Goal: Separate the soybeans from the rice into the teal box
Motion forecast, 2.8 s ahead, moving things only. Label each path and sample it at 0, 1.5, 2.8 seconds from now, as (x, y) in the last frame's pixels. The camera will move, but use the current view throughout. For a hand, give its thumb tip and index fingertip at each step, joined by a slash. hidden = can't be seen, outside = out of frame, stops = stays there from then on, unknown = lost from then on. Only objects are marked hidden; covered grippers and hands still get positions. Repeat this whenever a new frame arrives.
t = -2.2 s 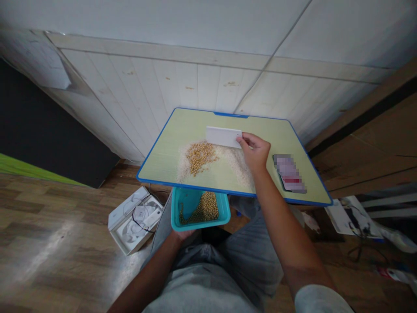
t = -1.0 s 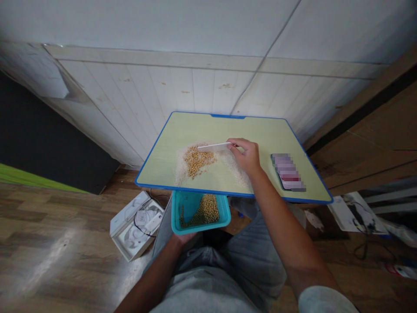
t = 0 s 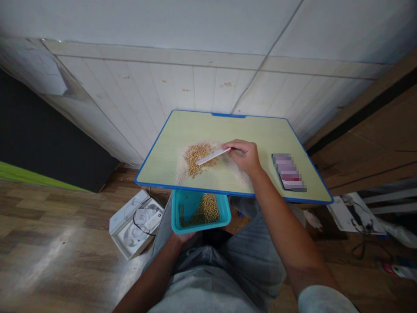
white plastic scraper card: (214, 156) (217, 143) (207, 135)
right hand: (225, 149)/(220, 152) (232, 136)/(223, 140) (222, 128)/(213, 132)

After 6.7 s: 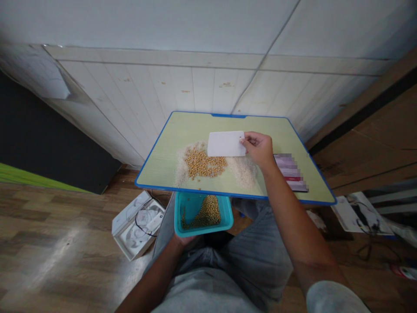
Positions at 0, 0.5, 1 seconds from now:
white plastic scraper card: (226, 144) (222, 153) (225, 147)

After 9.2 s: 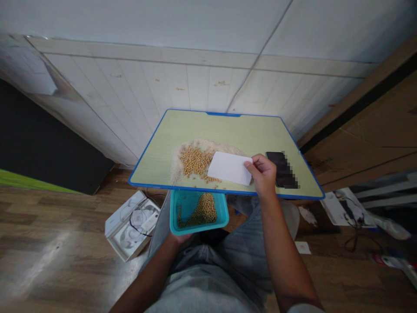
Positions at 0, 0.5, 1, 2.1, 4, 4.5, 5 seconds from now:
white plastic scraper card: (230, 168) (233, 168) (248, 157) (238, 174) (233, 171) stops
right hand: (241, 161)/(249, 168) (249, 160)/(253, 168) (265, 148)/(269, 158) (251, 164)/(255, 173) (247, 162)/(252, 171) stops

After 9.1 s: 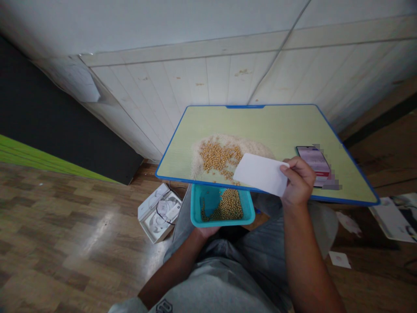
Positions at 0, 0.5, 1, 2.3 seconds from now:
left hand: (211, 195)/(225, 193) (211, 194)/(226, 194) (210, 196)/(222, 194) (206, 200)/(217, 198)

